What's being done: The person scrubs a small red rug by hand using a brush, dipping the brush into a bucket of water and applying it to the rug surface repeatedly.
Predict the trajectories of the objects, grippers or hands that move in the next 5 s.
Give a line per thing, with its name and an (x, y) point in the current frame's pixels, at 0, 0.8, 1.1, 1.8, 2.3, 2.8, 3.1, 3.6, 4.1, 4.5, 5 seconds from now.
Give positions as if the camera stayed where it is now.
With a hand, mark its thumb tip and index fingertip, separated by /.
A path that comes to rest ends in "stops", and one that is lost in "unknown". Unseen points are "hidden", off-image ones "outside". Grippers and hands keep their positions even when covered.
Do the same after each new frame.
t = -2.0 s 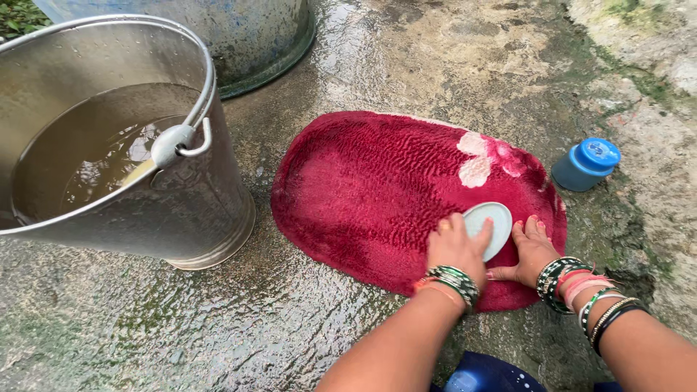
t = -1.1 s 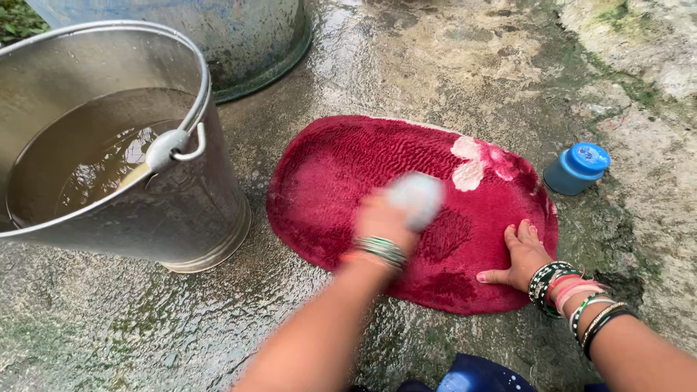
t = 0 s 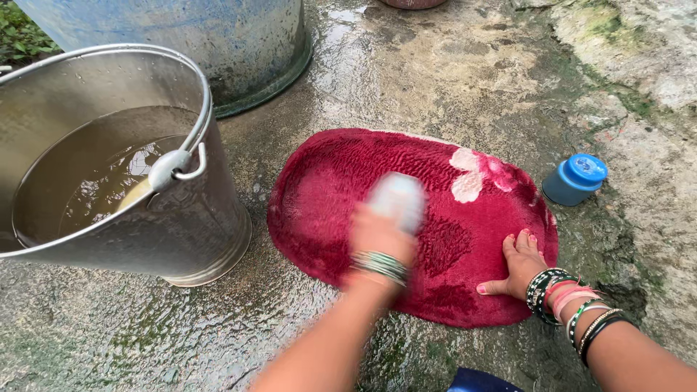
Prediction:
pale grey oval scrub brush: (396, 204) (458, 223) (352, 192) (391, 200) (464, 222) (297, 177) (477, 232) (344, 181) (319, 188) (472, 243) (320, 191)
left hand: (403, 237)/(387, 196) (453, 258)/(451, 213) (351, 224)/(344, 200) (385, 231)/(378, 207) (459, 247)/(464, 213) (307, 180)/(285, 176) (461, 251)/(474, 219) (356, 205)/(325, 177) (327, 217)/(313, 177) (477, 281)/(471, 232) (332, 218)/(306, 187)

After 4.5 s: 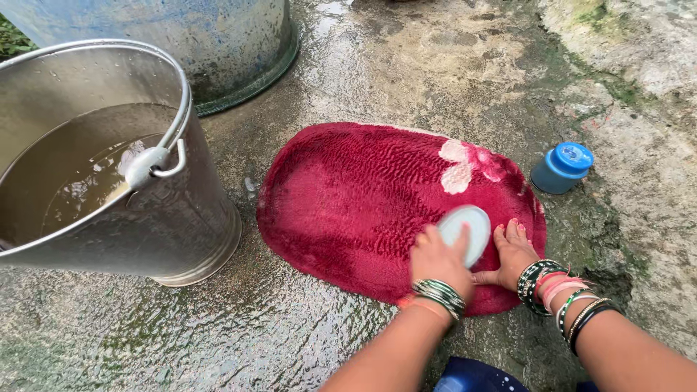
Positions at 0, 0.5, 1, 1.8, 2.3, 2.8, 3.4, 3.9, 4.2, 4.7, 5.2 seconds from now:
pale grey oval scrub brush: (462, 235) (310, 188) (297, 190) (284, 183) (409, 203) (444, 198) (319, 171) (323, 186) (370, 191) (279, 184) (417, 222)
left hand: (468, 272)/(461, 224) (323, 215)/(295, 184) (311, 222)/(294, 184) (299, 205)/(283, 171) (400, 229)/(402, 207) (437, 230)/(438, 190) (326, 195)/(312, 168) (327, 213)/(322, 180) (377, 225)/(359, 195) (292, 207)/(273, 167) (405, 247)/(411, 221)

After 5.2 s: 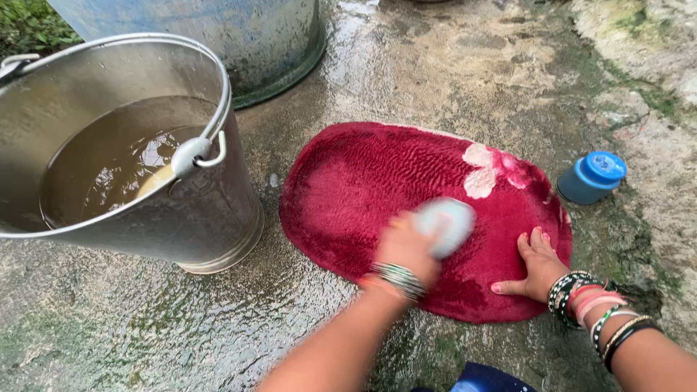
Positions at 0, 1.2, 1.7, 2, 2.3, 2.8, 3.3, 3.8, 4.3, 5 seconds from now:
pale grey oval scrub brush: (443, 226) (317, 191) stops
left hand: (426, 250)/(434, 225) (245, 122)/(237, 131) (303, 31)/(328, 43) (355, 46)/(361, 40) (205, 117)/(209, 120) (387, 44)/(400, 52) (217, 98)/(216, 107) (390, 45)/(405, 53) (383, 193)/(369, 158) (409, 248)/(394, 211)
right hand: (495, 293)/(526, 232) (318, 108)/(315, 112) (363, 90)/(355, 105) (460, 134)/(445, 129) (438, 113)/(421, 113) (388, 98)/(377, 105) (457, 124)/(444, 130) (448, 134)/(437, 139) (464, 203)/(472, 192) (476, 243)/(506, 221)

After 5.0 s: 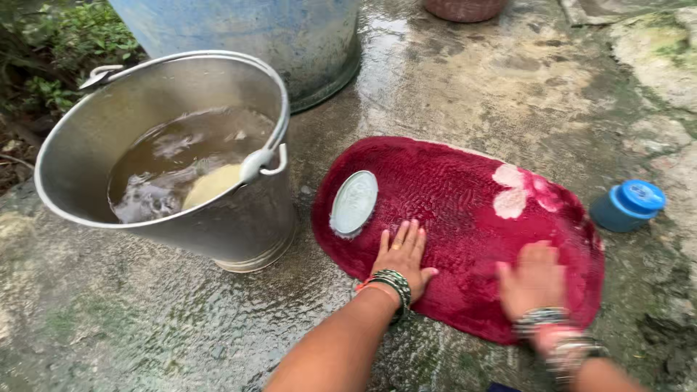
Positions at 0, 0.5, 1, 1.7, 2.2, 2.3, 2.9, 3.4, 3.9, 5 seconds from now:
pale grey oval scrub brush: (354, 204) (354, 204) (340, 185) (419, 217) (393, 219) (396, 219) (395, 217) (395, 222) (398, 222) (420, 199)
left hand: (436, 266)/(422, 227) (446, 270)/(443, 232) (358, 203)/(345, 169) (424, 242)/(426, 206) (417, 243)/(406, 208) (407, 244)/(402, 208) (403, 248)/(410, 206) (403, 252)/(410, 210) (406, 252)/(412, 210) (435, 211)/(397, 208)
right hand: (503, 265)/(534, 245) (469, 278)/(474, 241) (525, 279)/(554, 257) (455, 276)/(459, 245) (418, 274)/(422, 241) (438, 276)/(438, 246) (448, 256)/(455, 225) (418, 268)/(424, 236) (432, 275)/(448, 245) (545, 258)/(548, 253)

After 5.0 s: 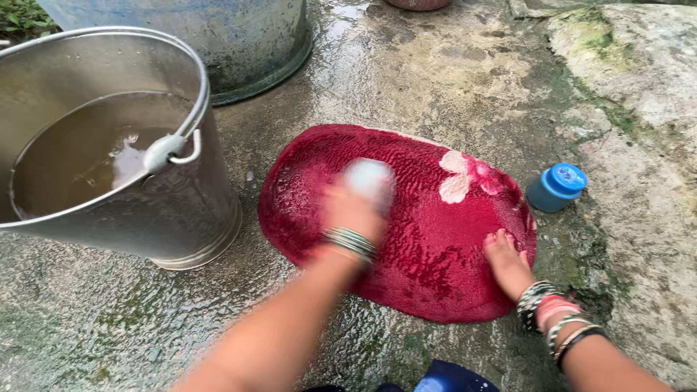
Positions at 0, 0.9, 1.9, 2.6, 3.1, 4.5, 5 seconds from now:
pale grey oval scrub brush: (367, 186) (488, 273) (366, 198) (410, 206) (463, 237) (428, 218) (284, 174)
left hand: (385, 198)/(349, 196) (484, 290)/(505, 277) (358, 218)/(347, 203) (399, 224)/(392, 210) (461, 260)/(440, 235) (424, 234)/(399, 212) (291, 184)/(266, 167)
right hand: (490, 239)/(494, 234) (545, 216)/(520, 224) (487, 247)/(490, 236) (502, 238)/(500, 234) (522, 225)/(516, 231) (497, 241)/(502, 237) (485, 255)/(485, 241)

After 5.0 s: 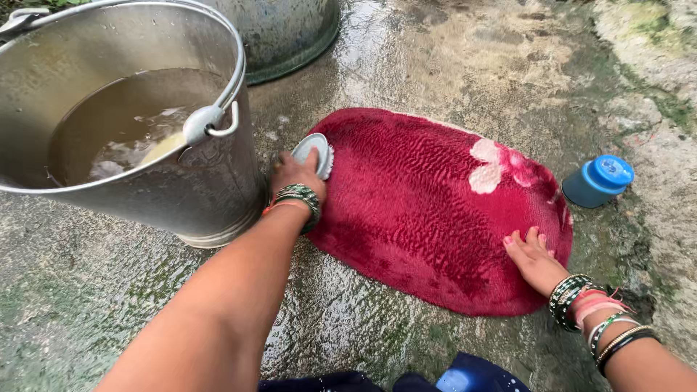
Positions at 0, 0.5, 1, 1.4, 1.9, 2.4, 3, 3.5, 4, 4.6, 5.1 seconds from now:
pale grey oval scrub brush: (311, 159) (476, 224) (430, 192) (366, 178) (498, 251) (354, 168) (312, 162) (452, 222) (470, 226) (357, 163) (381, 179)
left hand: (319, 169)/(294, 151) (475, 226)/(449, 218) (427, 225)/(410, 192) (366, 197)/(354, 180) (484, 264)/(508, 238) (355, 189)/(345, 158) (316, 175)/(309, 153) (433, 246)/(423, 221) (458, 252)/(475, 222) (366, 169)/(337, 147) (382, 196)/(354, 176)
right hand: (511, 251)/(511, 236) (534, 237)/(530, 228) (522, 241)/(520, 232) (505, 251)/(512, 236) (536, 230)/(528, 228) (511, 248)/(510, 235) (525, 238)/(514, 235) (556, 220)/(537, 226) (544, 226)/(521, 233) (531, 229)/(515, 235) (547, 229)/(528, 234)

